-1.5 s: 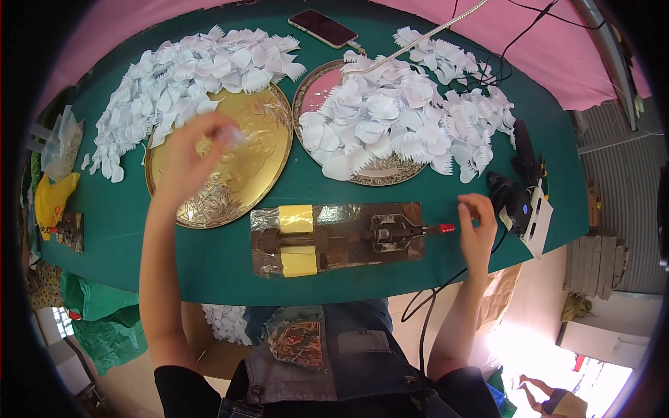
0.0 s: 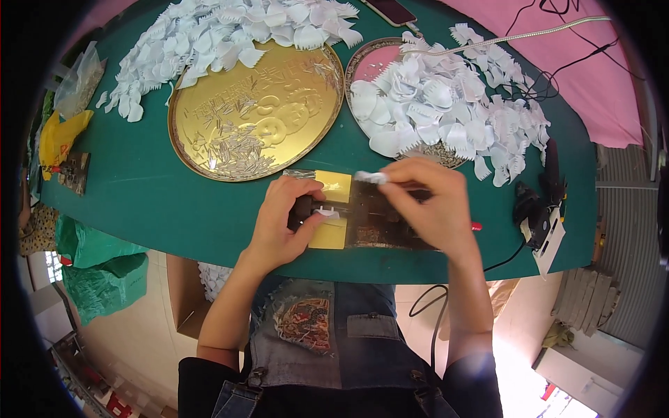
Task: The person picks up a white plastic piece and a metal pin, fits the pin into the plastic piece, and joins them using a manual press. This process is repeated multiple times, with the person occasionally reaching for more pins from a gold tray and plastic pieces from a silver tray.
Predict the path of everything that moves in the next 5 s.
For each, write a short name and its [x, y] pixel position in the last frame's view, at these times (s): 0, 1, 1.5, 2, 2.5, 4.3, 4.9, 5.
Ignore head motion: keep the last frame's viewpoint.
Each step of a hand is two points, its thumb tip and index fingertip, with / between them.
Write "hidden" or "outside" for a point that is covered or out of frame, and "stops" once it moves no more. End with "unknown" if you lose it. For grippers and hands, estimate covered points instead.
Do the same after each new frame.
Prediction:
white plastic claw clip half: [370, 178] [338, 204] [340, 204] [335, 203] stops
thin metal pin: hidden hidden [291, 140] [342, 208] stops
small metal spring: hidden hidden hidden hidden hidden [367, 196] [329, 202] [328, 204]
left hand: [319, 220]/[319, 190] [327, 218]/[324, 202] [329, 219]/[329, 200] [323, 218]/[326, 199] [322, 218]/[326, 201] [324, 217]/[323, 201] [325, 219]/[327, 195] [325, 218]/[327, 196]
right hand: [387, 185]/[387, 178] [294, 144]/[296, 136] [298, 147]/[304, 137] [352, 214]/[352, 207] [352, 212]/[355, 208] [377, 195]/[367, 183] [332, 198]/[331, 191] [335, 200]/[334, 196]

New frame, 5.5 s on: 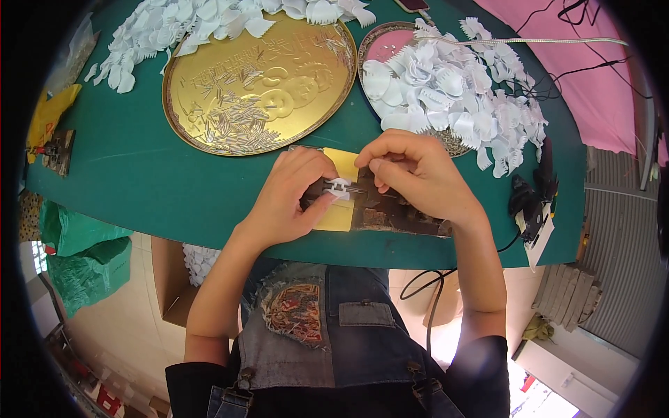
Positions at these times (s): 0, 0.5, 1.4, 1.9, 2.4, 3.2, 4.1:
right hand: [374, 171]/[362, 169] [363, 179]/[353, 172] [351, 189]/[343, 183] [350, 191]/[342, 182] [349, 191]/[343, 182] [356, 201]/[344, 188] [475, 191]/[472, 191]

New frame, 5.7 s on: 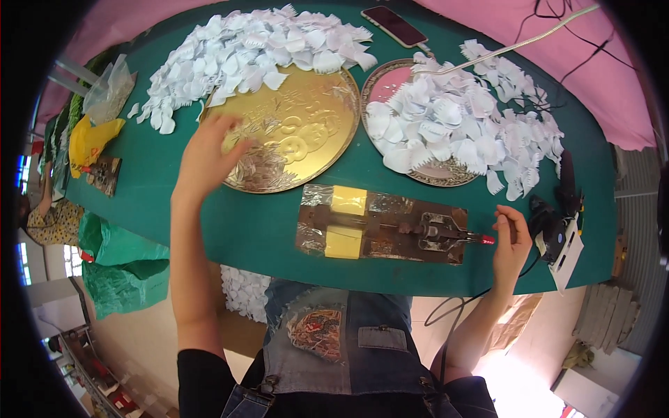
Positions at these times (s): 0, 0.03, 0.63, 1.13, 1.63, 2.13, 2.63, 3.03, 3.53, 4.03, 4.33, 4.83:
white plastic claw clip half: hidden hidden [269, 110] [306, 217] [343, 228] [341, 225] [346, 226] stops
white plastic claw clip half: hidden hidden [493, 183] [493, 177] [494, 190] [392, 194] [344, 212] [345, 215] stops
thin metal pin: hidden hidden hidden hidden hidden hidden hidden hidden hidden [303, 150] [308, 158] [356, 220]
left hand: [244, 153]/[236, 130] [258, 122]/[248, 104] [253, 115]/[267, 81] [299, 222]/[315, 196] [335, 232]/[341, 231] [333, 229]/[336, 207] [338, 231]/[340, 198] [339, 228]/[341, 211] stops
right hand: [502, 217]/[499, 210] [499, 218]/[497, 210] [505, 203]/[505, 196] [487, 180]/[495, 168] [496, 186]/[501, 177] [396, 196]/[398, 180] [356, 216]/[356, 208] [358, 215]/[358, 207] [295, 150]/[298, 145] [309, 144]/[314, 141] [317, 161]/[322, 152] [365, 228]/[369, 221]

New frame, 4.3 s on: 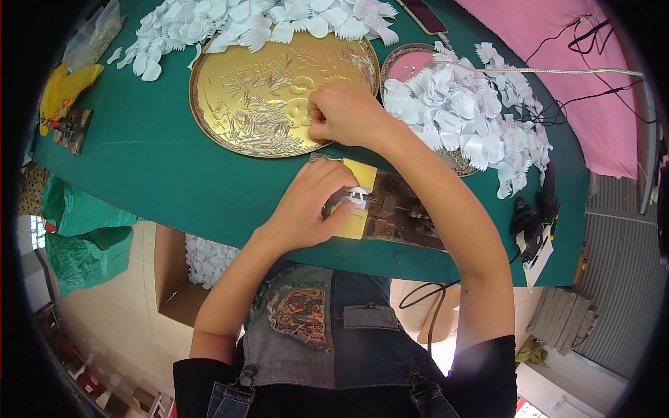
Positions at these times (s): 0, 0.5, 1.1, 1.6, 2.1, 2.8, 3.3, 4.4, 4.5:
white plastic claw clip half: [358, 203] [356, 203] [355, 202] [352, 201] [352, 202] [351, 203] [343, 202] [347, 201] [355, 202]
thin metal pin: [309, 124] [365, 198] [366, 198] [366, 200] [366, 200] hidden hidden hidden [368, 199]
small metal spring: hidden hidden hidden [452, 166] [447, 149] [353, 192] [352, 194] hidden hidden
right hand: [320, 129]/[326, 121] [374, 207]/[379, 200] [376, 201]/[379, 197] [455, 171]/[457, 165] [449, 153]/[451, 151] [362, 194]/[365, 190] [363, 203]/[363, 194] [369, 212]/[362, 200] [381, 210]/[378, 193]

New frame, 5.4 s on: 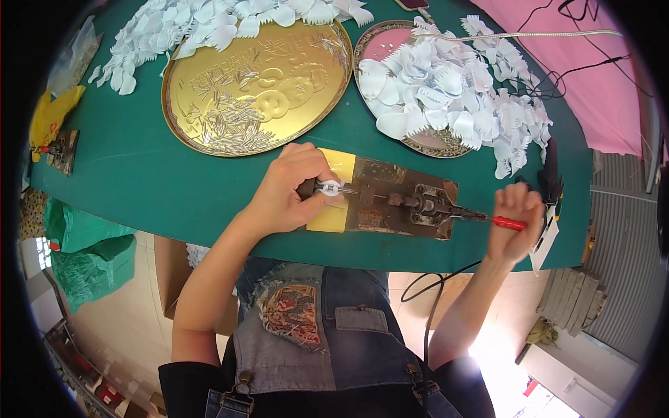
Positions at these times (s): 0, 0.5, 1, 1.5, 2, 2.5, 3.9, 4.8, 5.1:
white plastic claw clip half: [328, 192] [327, 188] [182, 258] hidden hidden hidden hidden hidden hidden
white plastic claw clip half: [329, 184] [329, 181] [182, 254] hidden hidden hidden hidden hidden hidden
white plastic claw clip half: hidden hidden hidden [228, 34] [318, 196] [326, 198] [333, 194] stops
white plastic claw clip half: hidden hidden hidden hidden [500, 169] [508, 169] [329, 177] [335, 184] [335, 184]
red-handled press lever: [508, 223] [493, 220] [476, 216] stops
left hand: [333, 199]/[325, 186] [337, 198]/[332, 183] [182, 270]/[167, 246] [219, 42]/[229, 22] [306, 203]/[318, 185] [319, 200]/[321, 194] [324, 198]/[327, 153] [330, 200]/[332, 181] [324, 199]/[328, 181]
right hand: [540, 202]/[526, 213] [511, 203]/[510, 193] [495, 200]/[495, 195] [481, 213]/[480, 207] [495, 175]/[504, 168] [502, 171]/[506, 168] [335, 186]/[338, 174] [337, 145]/[342, 143] [354, 192]/[358, 185]

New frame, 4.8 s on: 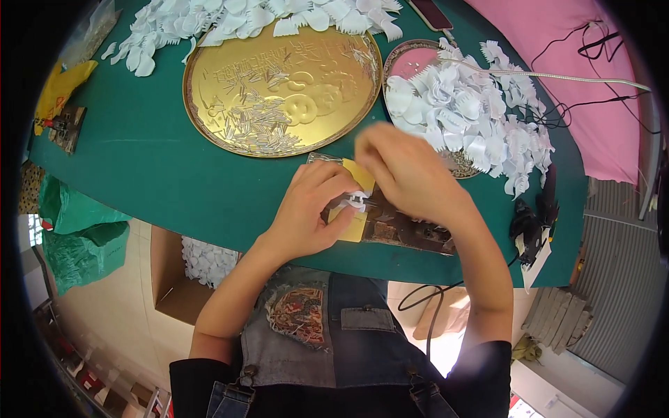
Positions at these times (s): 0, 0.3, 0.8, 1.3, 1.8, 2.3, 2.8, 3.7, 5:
small metal spring: hidden hidden hidden [454, 162] [472, 155] [426, 158] [409, 164] [355, 196] hidden
right hand: [365, 159]/[369, 156] [376, 204]/[380, 198] [396, 196]/[400, 191] [458, 162]/[461, 161] [475, 156]/[473, 157] [432, 160]/[424, 150] [414, 165]/[407, 157] [364, 201]/[364, 192] [372, 218]/[363, 204]

